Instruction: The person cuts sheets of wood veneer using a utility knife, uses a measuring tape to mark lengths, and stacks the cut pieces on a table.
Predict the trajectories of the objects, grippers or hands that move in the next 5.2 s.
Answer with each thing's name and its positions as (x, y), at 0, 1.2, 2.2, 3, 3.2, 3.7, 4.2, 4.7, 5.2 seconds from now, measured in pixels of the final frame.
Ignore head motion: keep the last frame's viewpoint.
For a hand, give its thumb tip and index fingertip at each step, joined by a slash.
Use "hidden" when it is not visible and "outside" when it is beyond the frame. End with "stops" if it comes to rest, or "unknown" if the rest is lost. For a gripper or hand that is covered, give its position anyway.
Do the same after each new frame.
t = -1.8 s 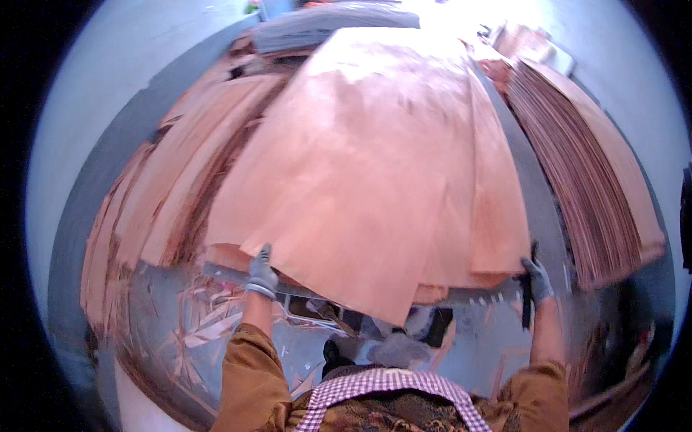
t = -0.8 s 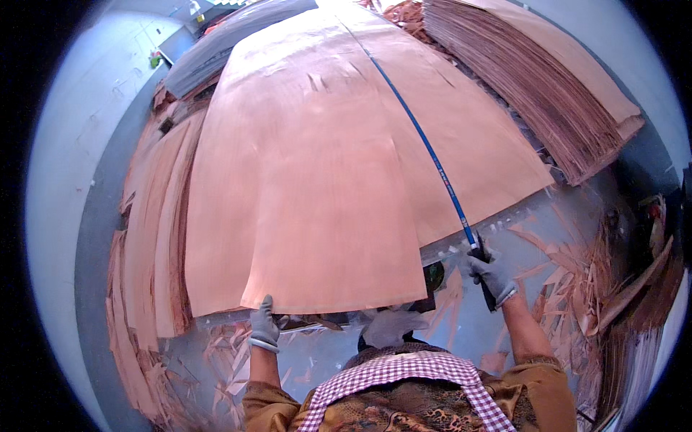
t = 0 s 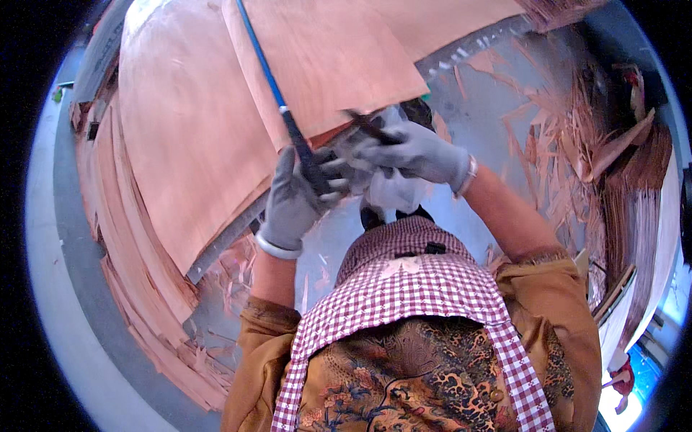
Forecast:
long blue rod with black handle: (253, 38) (167, 44) stops
black utility knife: (371, 127) (439, 196) (366, 189) (316, 205) (332, 177) (334, 207) (570, 148) (580, 70) (557, 3)
long white perforated tape strip: hidden (407, 184) (367, 219) (327, 222) (322, 221) (311, 218) (568, 155) (565, 55) (545, 2)
left hand: (289, 148)/(335, 151) (357, 170)/(362, 166) (377, 249)/(377, 243) (282, 193)/(268, 184) (258, 245)/(254, 238) (315, 292)/(313, 290) (565, 151)/(561, 147) (561, 52)/(556, 49) (549, 9)/(543, 11)
right hand: (373, 153)/(366, 156) (429, 206)/(419, 211) (378, 181)/(358, 176) (323, 212)/(321, 209) (334, 198)/(328, 194) (349, 213)/(339, 211) (572, 165)/(559, 140) (576, 70)/(572, 70) (560, 7)/(557, 7)

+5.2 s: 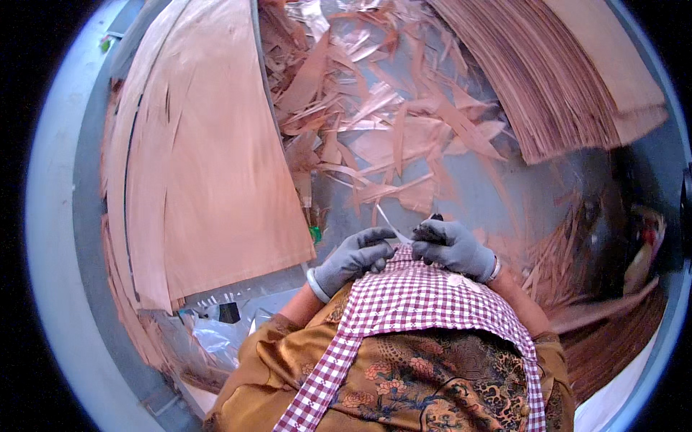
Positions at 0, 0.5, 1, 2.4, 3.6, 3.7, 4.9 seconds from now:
black utility knife: (430, 229) (394, 103) (408, 33) (279, 9) (230, 29) (231, 30) (235, 35)
long white perforated tape strip: (394, 228) (360, 117) (317, 49) (275, 20) (244, 24) (245, 24) (250, 29)
left hand: (386, 250)/(394, 238) (322, 124)/(331, 124) (244, 69)/(245, 69) (266, 24)/(267, 24) (243, 40)/(232, 42) (243, 40)/(232, 42) (242, 41)/(227, 46)
right hand: (417, 249)/(415, 245) (394, 111)/(389, 113) (409, 40)/(409, 43) (282, 13)/(279, 19) (237, 27)/(238, 31) (238, 28)/(239, 32) (241, 34)/(244, 36)

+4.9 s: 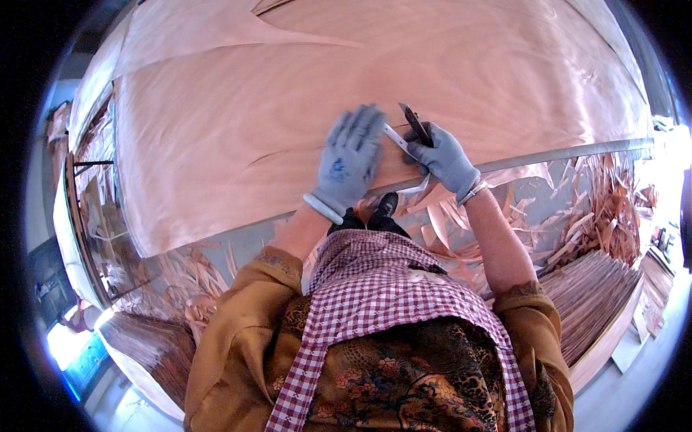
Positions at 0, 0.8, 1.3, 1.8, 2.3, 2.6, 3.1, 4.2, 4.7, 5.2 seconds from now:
black utility knife: (416, 125) (291, 145) (372, 183) (545, 143) (589, 114) (574, 158) (558, 228) (538, 112) (514, 104) outside
long white perforated tape strip: (416, 160) (332, 195) (354, 188) (532, 144) (549, 149) (551, 179) (520, 250) (535, 145) (532, 140) (524, 119)
small veneer piece with forked end: (195, 27) (195, 27) (195, 27) (195, 27) (195, 27) (195, 27) (195, 27) (209, 105) (216, 100) (217, 70)
large cracked veneer sheet: (389, 70) (389, 70) (389, 70) (417, 53) (408, 38) (405, 50) (406, 127) stops
short white tape piece: (393, 134) (377, 131) (377, 131) (377, 131) (377, 131) (377, 131) (377, 131) hidden hidden hidden
short white tape piece: hidden (276, 166) (266, 171) (255, 176) (255, 176) (255, 176) (255, 176) hidden hidden hidden
left hand: (379, 152)/(377, 120) (280, 186)/(270, 160) (297, 205)/(288, 168) (258, 211)/(252, 196) (243, 210)/(242, 182) (254, 236)/(252, 213) (317, 293)/(310, 280) (196, 140)/(198, 146) (236, 163)/(224, 139) (178, 118)/(170, 104)
right hand: (405, 144)/(410, 140) (290, 160)/(305, 158) (365, 202)/(368, 199) (544, 149)/(539, 148) (577, 123)/(572, 121) (563, 165)/(559, 165) (550, 230)/(549, 230) (535, 125)/(536, 127) (499, 118)/(506, 119) outside

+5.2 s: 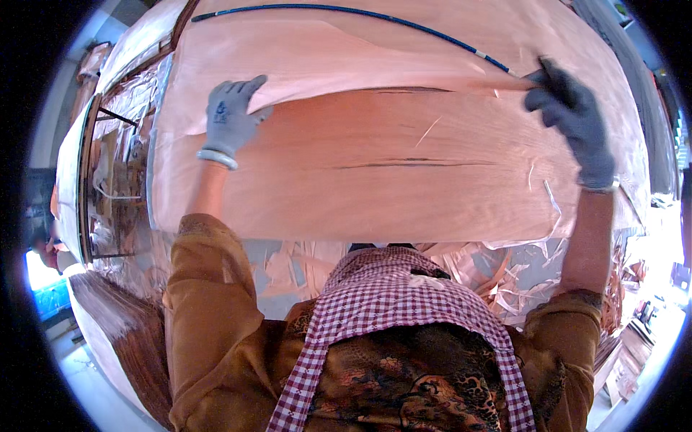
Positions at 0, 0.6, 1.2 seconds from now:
black utility knife: (555, 81) (575, 150) (485, 79)
small veneer piece with forked end: (314, 76) (357, 80) (348, 56)
left hand: (264, 103)/(261, 86) (303, 131)/(317, 115) (268, 93)/(266, 92)
right hand: (538, 98)/(528, 81) (563, 162)/(567, 142) (497, 80)/(497, 74)

